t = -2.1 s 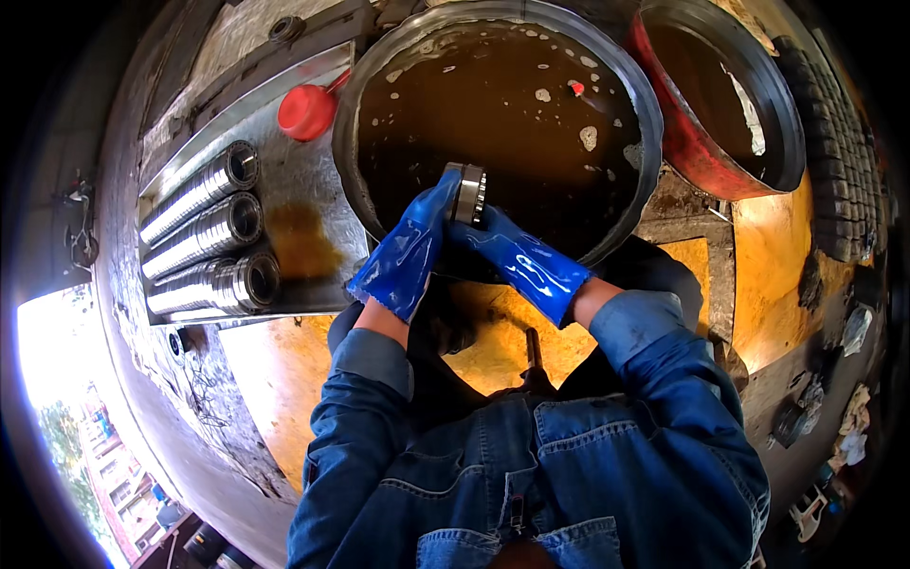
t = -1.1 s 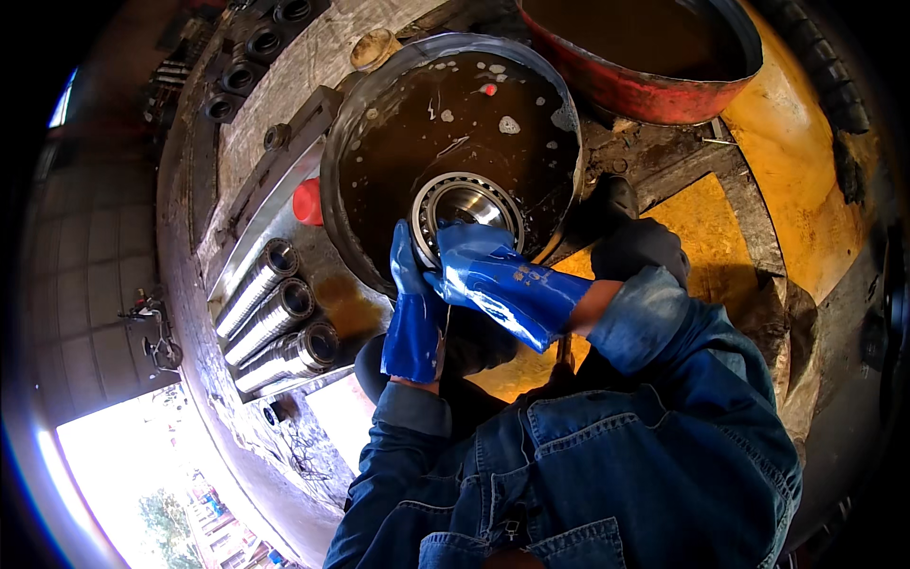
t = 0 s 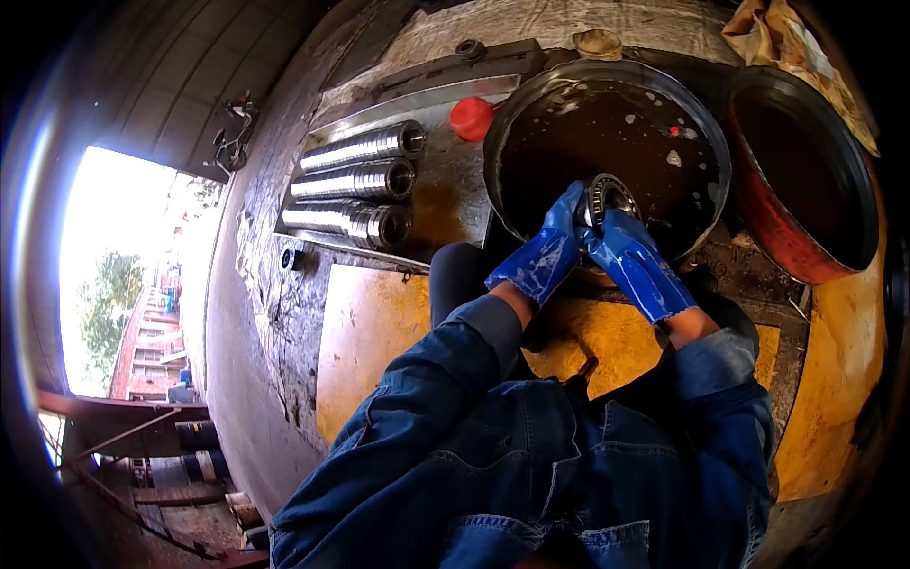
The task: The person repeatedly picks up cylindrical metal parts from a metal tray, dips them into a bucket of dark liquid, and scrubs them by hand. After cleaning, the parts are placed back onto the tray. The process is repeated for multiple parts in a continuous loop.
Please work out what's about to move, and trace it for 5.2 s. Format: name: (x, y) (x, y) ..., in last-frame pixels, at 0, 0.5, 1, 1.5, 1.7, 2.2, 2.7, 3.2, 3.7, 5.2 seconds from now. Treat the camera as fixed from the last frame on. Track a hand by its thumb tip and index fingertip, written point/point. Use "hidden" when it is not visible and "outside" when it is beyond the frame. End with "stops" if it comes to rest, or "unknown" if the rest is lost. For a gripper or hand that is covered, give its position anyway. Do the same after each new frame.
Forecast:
steel roller bearing: (609, 208) (608, 203) (604, 204) (604, 207) (608, 208) (606, 210) (606, 211) (601, 205) (549, 205) (437, 218)
left hand: (575, 180)/(596, 187) (574, 179)/(595, 184) (570, 181)/(591, 186) (566, 182)/(586, 187) (569, 181)/(587, 186) (566, 181)/(585, 187) (565, 183)/(585, 187) (603, 193)/(622, 195) (573, 191)/(603, 190) (433, 190)/(428, 192)

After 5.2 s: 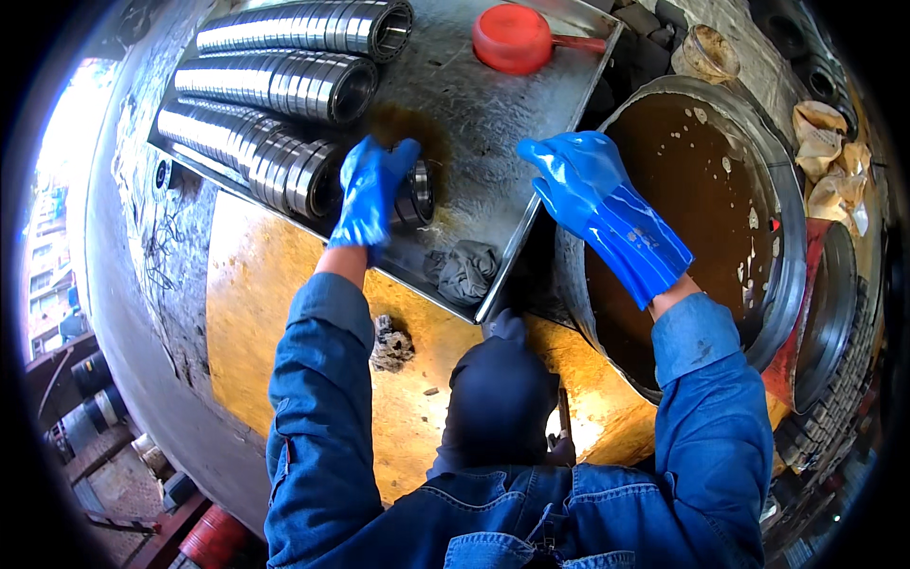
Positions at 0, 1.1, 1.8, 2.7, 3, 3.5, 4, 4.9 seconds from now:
steel roller bearing: (407, 193) (315, 186) stops
left hand: (416, 148)/(398, 142) (385, 123)/(357, 114) (471, 161)/(468, 155) (663, 238)/(651, 223) (674, 240)/(660, 224) (671, 235)/(658, 221) (674, 248)/(661, 235) (675, 264)/(662, 247)
right hand: (545, 180)/(532, 150) (543, 178)/(523, 157) (536, 171)/(548, 149) (701, 272)/(711, 272) (683, 239)/(684, 236) (681, 199)/(691, 193) (716, 212)/(729, 200) (692, 217)/(695, 199)

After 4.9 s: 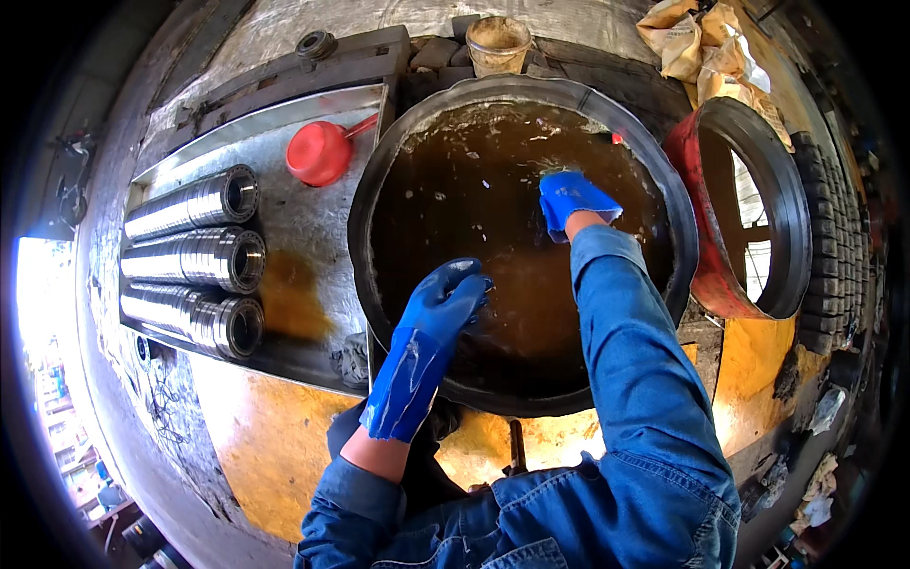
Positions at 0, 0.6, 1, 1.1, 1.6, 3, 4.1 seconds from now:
steel roller bearing: hidden (553, 231) (506, 285) (494, 288) (487, 292) stops
left hand: (477, 278)/(476, 266) (484, 268)/(489, 261) (491, 261)/(511, 262) (489, 264)/(501, 266) (508, 311)/(473, 277) (496, 306)/(452, 268) (494, 303)/(451, 266)
right hand: (551, 206)/(551, 188) (542, 237)/(541, 226) (488, 291)/(486, 274) (473, 299)/(477, 279) (480, 348)/(475, 318) (468, 313)/(456, 301) (482, 314)/(468, 302)

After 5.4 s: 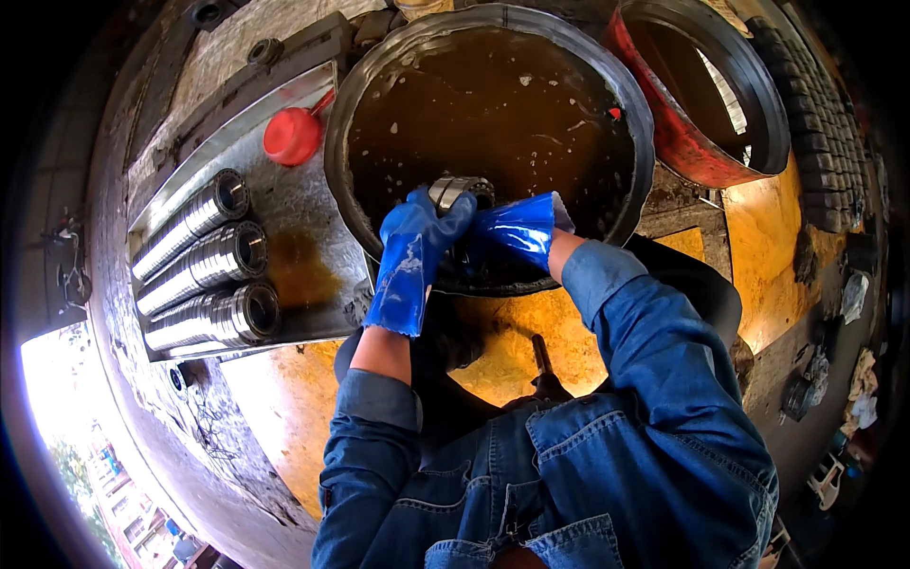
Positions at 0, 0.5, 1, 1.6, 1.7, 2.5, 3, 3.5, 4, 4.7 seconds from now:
steel roller bearing: (461, 202) (460, 201) (460, 202) (465, 220) (468, 224) (459, 231) (453, 211) (448, 222) (457, 228) (462, 200)
left hand: (469, 199)/(430, 196) (466, 197)/(428, 200) (466, 197)/(424, 198) (476, 184)/(443, 188) (480, 183)/(452, 188) (486, 184)/(456, 186) (458, 216)/(446, 211) (441, 194)/(453, 191) (471, 198)/(458, 191) (459, 218)/(408, 191)
right hand: (477, 223)/(474, 216) (478, 226)/(474, 219) (477, 225)/(472, 219) (450, 239)/(442, 233) (445, 251)/(439, 242) (523, 249)/(511, 240) (512, 250)/(509, 240) (484, 220)/(473, 231) (494, 224)/(492, 228) (470, 203)/(480, 191)

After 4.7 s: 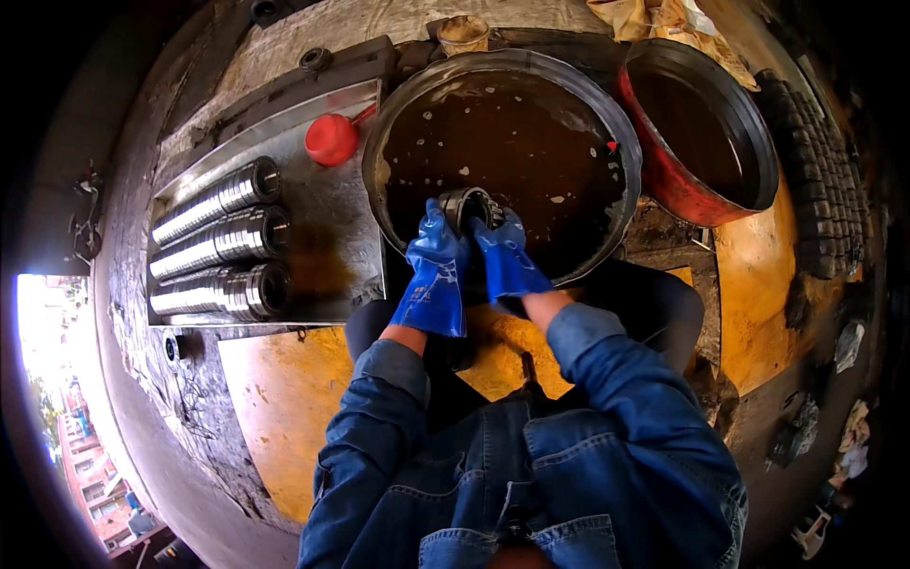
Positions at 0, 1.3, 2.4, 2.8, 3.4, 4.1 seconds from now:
steel roller bearing: (471, 215) (470, 224) (489, 212) (487, 210) (467, 225) (476, 234)
left hand: (466, 229)/(426, 202) (459, 235)/(423, 214) (472, 222)/(448, 213) (471, 218)/(463, 196) (460, 231)/(427, 212) (461, 224)/(428, 207)
right hand: (477, 217)/(487, 209) (476, 226)/(484, 204) (493, 211)/(498, 191) (470, 215)/(468, 202) (471, 237)/(491, 199) (456, 210)/(461, 185)

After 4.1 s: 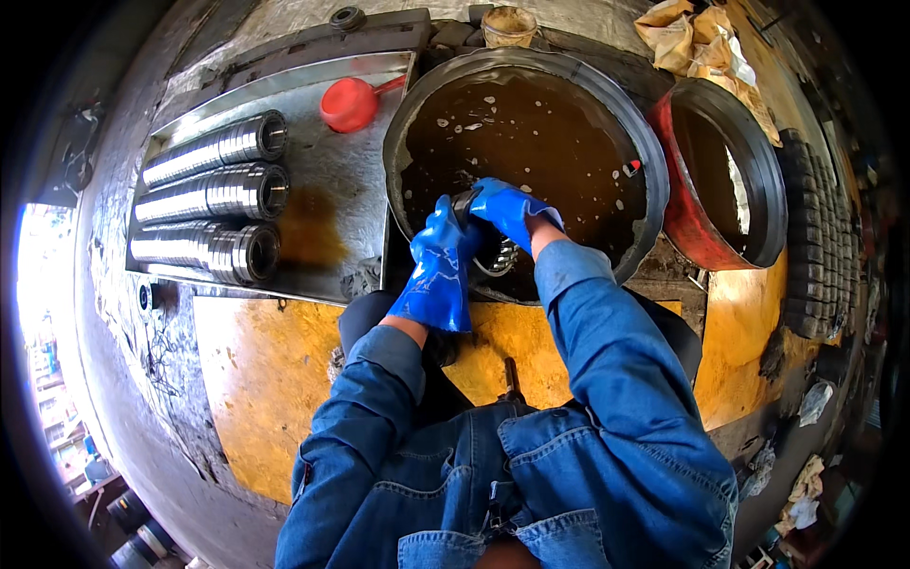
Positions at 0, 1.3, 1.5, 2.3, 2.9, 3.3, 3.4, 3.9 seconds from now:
right hand: (471, 206)/(479, 181) (486, 240)/(511, 208) (473, 208)/(482, 181) (487, 234)/(506, 200) (482, 223)/(501, 196) (484, 237)/(507, 197) stops

